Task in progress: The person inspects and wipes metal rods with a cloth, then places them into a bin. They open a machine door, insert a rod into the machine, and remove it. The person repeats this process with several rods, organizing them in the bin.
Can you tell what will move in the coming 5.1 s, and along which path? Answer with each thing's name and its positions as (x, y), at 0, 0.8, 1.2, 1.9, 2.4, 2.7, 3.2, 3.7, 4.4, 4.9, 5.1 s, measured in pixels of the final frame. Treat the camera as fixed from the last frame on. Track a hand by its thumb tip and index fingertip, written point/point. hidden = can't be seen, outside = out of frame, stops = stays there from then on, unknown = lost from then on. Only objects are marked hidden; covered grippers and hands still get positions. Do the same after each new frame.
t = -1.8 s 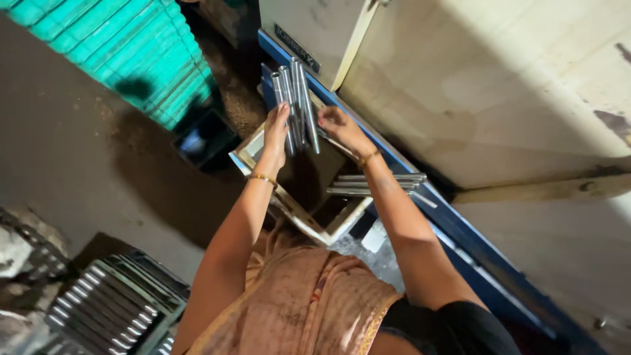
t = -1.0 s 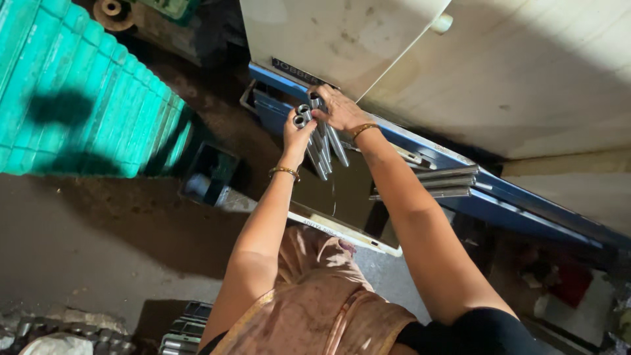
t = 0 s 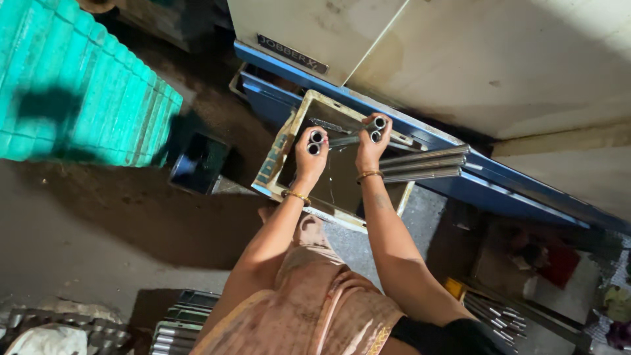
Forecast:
pair of shiny steel tubes: (317, 144) (309, 165) (325, 170) (342, 169) (349, 170) (344, 171) (253, 192) (153, 184) (174, 191) (190, 200) (195, 204)
pair of shiny steel tubes: (365, 136) (363, 158) (385, 163) (393, 167) (387, 168) (384, 167) (305, 173) (192, 165) (185, 164) (185, 182) (185, 188)
left hand: (326, 140)/(323, 134) (321, 156)/(316, 150) (335, 160)/(335, 153) (352, 161)/(355, 152) (358, 163)/(360, 153) (354, 162)/(356, 153) (278, 168)/(266, 161) (177, 170)/(168, 170) (187, 181)/(175, 183) (199, 195)/(190, 198) (202, 201)/(195, 205)
right hand: (361, 127)/(375, 113) (364, 156)/(368, 140) (380, 163)/(388, 145) (380, 167)/(383, 152) (371, 170)/(372, 154) (366, 168)/(367, 154) (298, 173)/(282, 163) (199, 169)/(189, 162) (191, 165)/(182, 161) (184, 196)/(177, 190) (186, 213)/(175, 202)

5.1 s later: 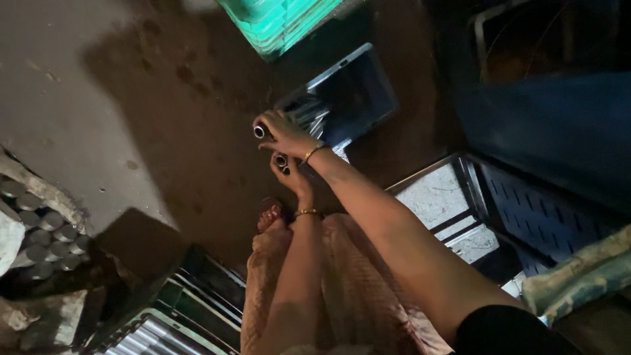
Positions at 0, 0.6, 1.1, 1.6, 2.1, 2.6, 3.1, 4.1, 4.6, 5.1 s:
pair of shiny steel tubes: (288, 155) (299, 133) stops
left hand: (288, 147)/(274, 144) (290, 154)/(255, 149) (384, 200)/(390, 182) outside outside outside outside outside unknown
right hand: (258, 148)/(253, 123) (288, 145)/(294, 121) (386, 251)/(398, 224) outside outside outside outside outside outside (556, 272)/(615, 247)

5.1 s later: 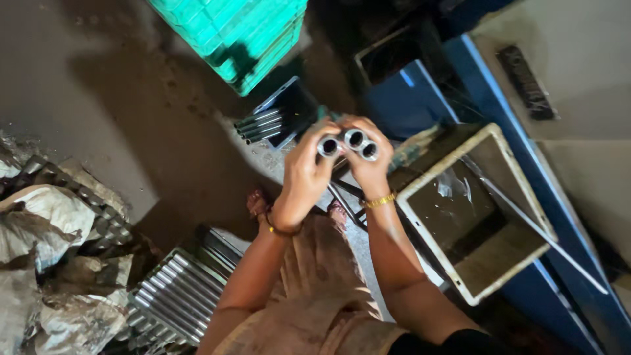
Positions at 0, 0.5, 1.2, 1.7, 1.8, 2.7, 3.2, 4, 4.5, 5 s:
single shiny steel tube: (328, 147) (261, 113) (268, 129) (267, 130) (266, 130) hidden hidden hidden hidden hidden
pair of shiny steel tubes: (361, 145) (295, 114) (277, 139) (278, 135) (272, 137) (272, 137) (272, 137) hidden hidden hidden
left hand: (336, 145)/(332, 130) (271, 109)/(265, 101) (274, 134)/(271, 126) (264, 142)/(263, 132) (263, 148)/(263, 135) (290, 95)/(307, 85) (368, 182)/(385, 178) outside outside outside
right hand: (337, 143)/(348, 126) (284, 114)/(288, 101) (264, 156)/(264, 146) (256, 162)/(259, 140) (263, 163)/(274, 137) (389, 111)/(365, 91) (452, 214)/(427, 190) outside outside outside

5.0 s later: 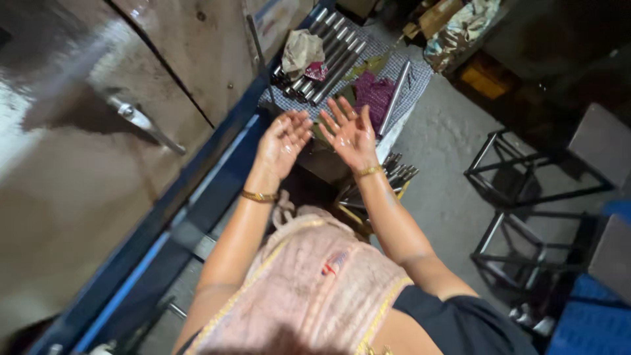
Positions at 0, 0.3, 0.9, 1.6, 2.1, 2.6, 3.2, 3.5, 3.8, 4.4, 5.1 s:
beige and pink wiping cloth: (304, 54) (304, 54) (299, 55) (339, 39) (297, 80) (305, 76) (312, 79) (309, 78) (279, 50) (312, 82) (321, 97)
left hand: (285, 121)/(292, 116) (274, 97)/(279, 89) (257, 111)/(259, 106) (304, 87)/(306, 83) (305, 66)/(304, 57) (315, 63)/(309, 48) (318, 63)/(296, 40) (305, 39)/(285, 31) (293, 45)/(276, 25) (313, 70)/(301, 64) (340, 101)/(332, 93)
right hand: (367, 105)/(341, 99) (319, 70)/(307, 69) (282, 84)/(269, 61) outside (356, 21)/(330, 6) (309, 71)/(298, 54) (368, 7)/outside (316, 47)/(295, 17) (313, 62)/(310, 30) (296, 80)/(291, 66) (311, 83)/(307, 60)

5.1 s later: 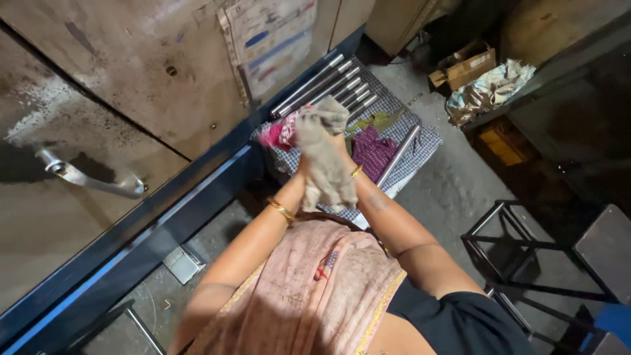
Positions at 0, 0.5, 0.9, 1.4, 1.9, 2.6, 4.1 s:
beige and pink wiping cloth: (317, 148) (351, 141) (317, 144) (282, 163) (281, 172) (284, 211) (215, 272)
long polished steel rod: (397, 157) (397, 157) (397, 157) (397, 157) (392, 159) (344, 185) outside
left hand: (338, 154)/(333, 143) (326, 131)/(321, 121) (330, 147)/(324, 138) (299, 142)/(295, 135) (295, 160)/(290, 155) (300, 186)/(296, 184) (234, 255)/(228, 248)
right hand: (310, 132)/(310, 108) (357, 110)/(351, 105) (305, 144)/(303, 127) (338, 165)/(332, 159) (361, 180)/(379, 178) (341, 223)/(346, 206) (308, 209)/(268, 240)

